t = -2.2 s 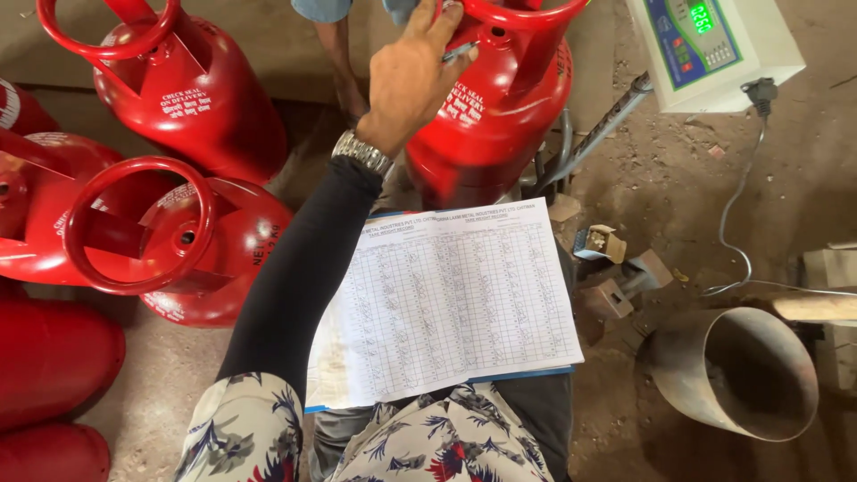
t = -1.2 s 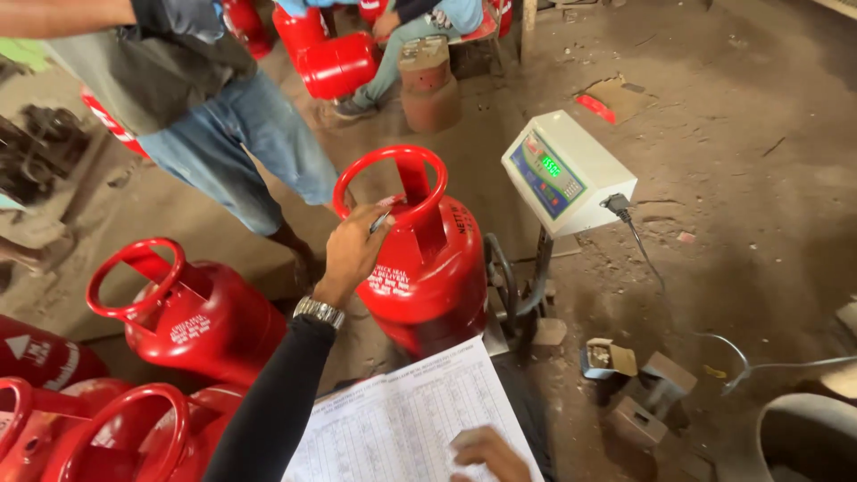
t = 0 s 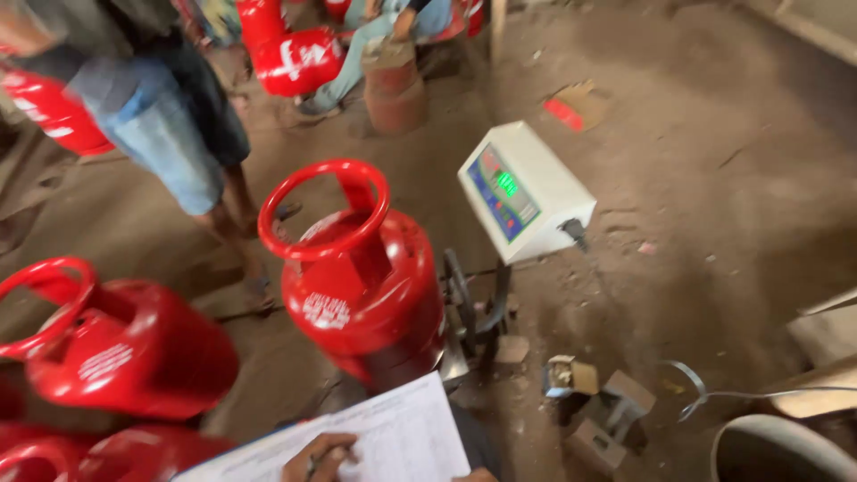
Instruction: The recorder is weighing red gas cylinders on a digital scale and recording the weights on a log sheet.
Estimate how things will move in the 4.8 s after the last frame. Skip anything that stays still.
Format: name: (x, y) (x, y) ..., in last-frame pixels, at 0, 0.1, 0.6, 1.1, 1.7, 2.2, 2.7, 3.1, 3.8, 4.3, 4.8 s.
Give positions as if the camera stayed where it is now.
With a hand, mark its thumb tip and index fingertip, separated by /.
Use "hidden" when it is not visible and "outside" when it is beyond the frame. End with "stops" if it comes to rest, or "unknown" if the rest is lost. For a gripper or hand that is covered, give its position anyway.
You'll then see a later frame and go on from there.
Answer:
black and yellow pen: (315, 465) (322, 464) (351, 461) (342, 469) outside outside outside outside outside outside outside
left hand: (339, 450)/(350, 442) (335, 452)/(341, 449) (361, 450)/(358, 449) (359, 455)/(354, 448) (337, 458)/(369, 439) outside/(363, 456) outside/(353, 457) outside/(353, 454) outside/(354, 452) outside/(372, 476) outside/(362, 470)

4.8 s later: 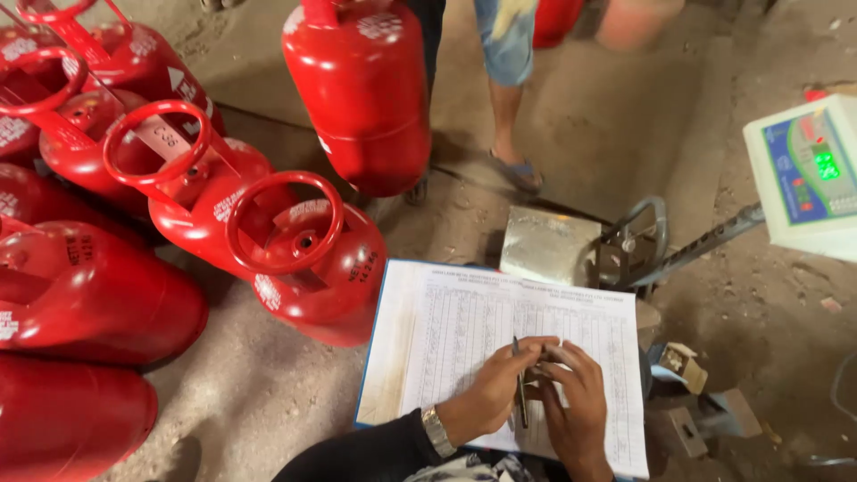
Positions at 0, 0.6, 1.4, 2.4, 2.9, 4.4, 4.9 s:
black and yellow pen: (520, 380) (509, 260) (618, 132) (484, 291) (480, 301) (618, 425) (561, 463)
small white chalk piece: hidden (569, 358) (567, 358) (610, 314) (635, 289) hidden hidden
red gas cylinder: (359, 87) (359, 87) (604, 210) stops
left hand: (534, 345)/(556, 347) (533, 249)/(543, 257) (641, 136)/(631, 125) (504, 289)/(507, 304) (499, 302)/(497, 305) (562, 360)/(562, 337) (520, 393)/(534, 345)
right hand: (544, 381)/(544, 365) (573, 363)/(573, 353) (563, 365)/(565, 359) (563, 365)/(564, 350) (643, 299)/(639, 292) (610, 407)/(614, 416) (545, 445)/(547, 446)

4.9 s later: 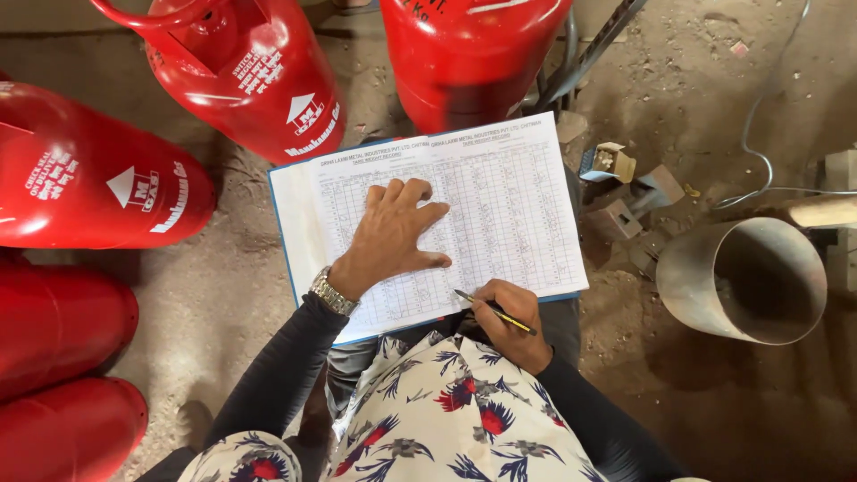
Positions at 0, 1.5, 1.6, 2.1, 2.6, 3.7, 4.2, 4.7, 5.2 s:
black and yellow pen: (497, 313) (515, 308) (519, 306) (442, 242) (440, 205) outside outside outside outside
red gas cylinder: (248, 78) (248, 78) (248, 78) (248, 78) (248, 78) outside (464, 11) (466, 7) outside
left hand: (445, 266)/(444, 214) (447, 266)/(446, 207) (447, 258)/(441, 207) (455, 212)/(477, 206) (458, 201)/(454, 196) outside outside outside outside
right hand: (479, 303)/(481, 304) (495, 301)/(497, 308) (502, 290)/(502, 298) (460, 256)/(465, 223) (485, 198)/(486, 189) (477, 206)/(478, 197) (476, 209)/(479, 200) (474, 207)/(474, 202) (475, 201)/(470, 187)

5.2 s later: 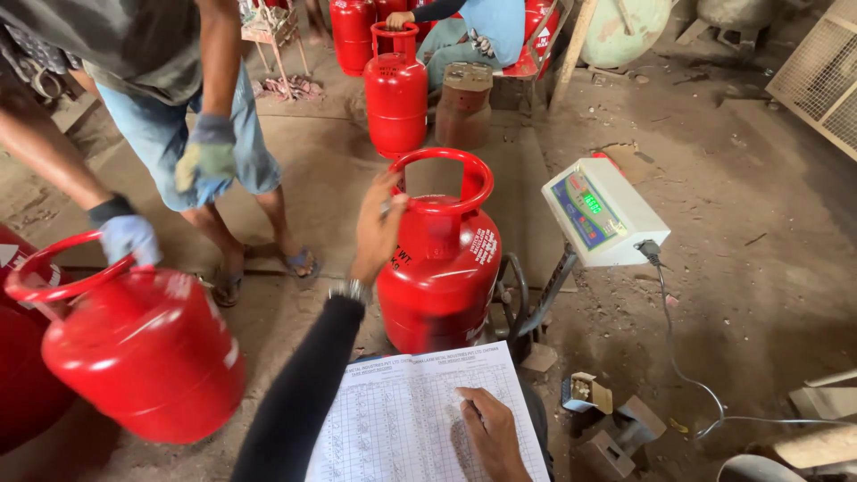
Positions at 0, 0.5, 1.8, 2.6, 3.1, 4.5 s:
black and yellow pen: (387, 208) (394, 381) (407, 386) (502, 430) (461, 415) (468, 417)
small white chalk piece: hidden hidden (474, 264) (407, 403) (400, 381) (399, 386)
left hand: (408, 202)/(408, 182) (410, 376)/(415, 389) (420, 381)/(417, 387) (403, 378)/(422, 386) (421, 368)/(420, 371) (423, 374)/(421, 374)
right hand: (464, 403)/(460, 392) (467, 410)/(462, 393) (480, 261)/(482, 261) (486, 423)/(489, 425) (446, 408)/(447, 414) (452, 410)/(451, 418)

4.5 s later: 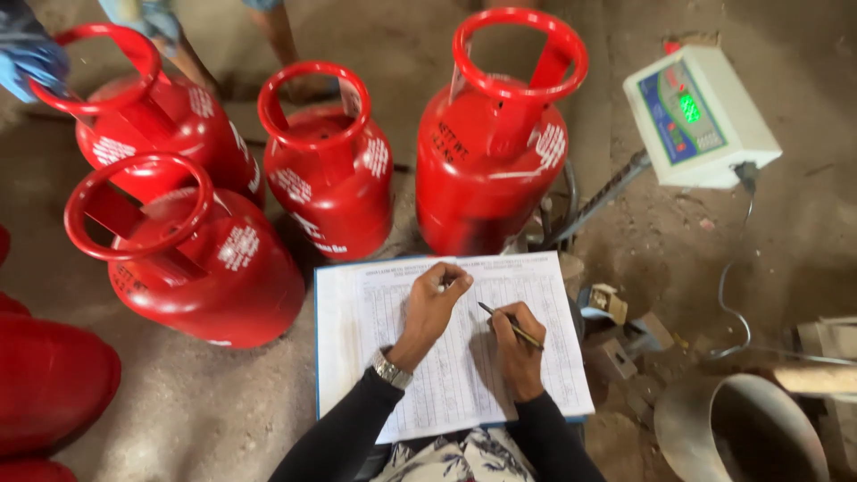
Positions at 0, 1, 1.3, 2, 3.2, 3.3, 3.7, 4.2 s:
black and yellow pen: (512, 325) (468, 277) (469, 276) (472, 282) (453, 278) (451, 277) (430, 271) (369, 187)
small white chalk piece: (442, 287) (490, 285) hidden hidden hidden hidden hidden hidden
red gas cylinder: (329, 177) (329, 177) (329, 177) (329, 177) (329, 177) (329, 177) (329, 177) (353, 94)
left hand: (469, 278)/(465, 277) (483, 276)/(475, 287) (483, 281)/(479, 287) (488, 286)/(474, 290) (476, 273)/(474, 282) (473, 273)/(472, 282) (452, 261)/(457, 275) (396, 159)/(398, 148)
right hand: (495, 317)/(493, 324) (491, 286)/(494, 285) (490, 286)/(491, 287) (489, 287)/(491, 285) (492, 287)/(499, 288) (492, 288)/(498, 287) (487, 286)/(494, 286) (484, 287)/(491, 288)

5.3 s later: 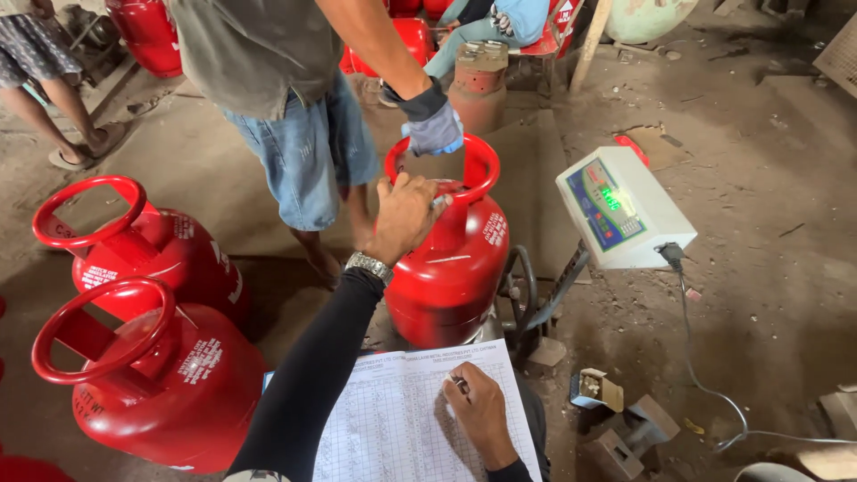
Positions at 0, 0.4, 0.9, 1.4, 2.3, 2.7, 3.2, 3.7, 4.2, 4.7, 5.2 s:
black and yellow pen: (439, 201) (423, 191) (391, 203) (389, 369) (404, 372) (402, 366) (432, 445) outside outside (492, 465) (467, 434)
white printed log sheet: (422, 418) (422, 418) (422, 418) (422, 418) (422, 418) (422, 418) (422, 418) (440, 439) stops
left hand: (449, 200)/(436, 191) (437, 191)/(424, 191) (409, 197)/(403, 171) (406, 362)/(414, 373) (417, 364)/(418, 371) (414, 361)/(411, 372) (429, 417)/(465, 424) (448, 455)/(441, 426) (437, 428)/(422, 389) (340, 412)/(334, 390) (336, 420)/(330, 388)
right hand: (448, 383)/(454, 387) (447, 385)/(452, 388) (446, 380)/(449, 387) (453, 377)/(455, 365) (472, 227)/(474, 225) (506, 299)/(509, 298) (431, 475)/(425, 450) outside/(539, 464) outside/(459, 477) (478, 452)/(467, 426) (450, 421)/(455, 432)

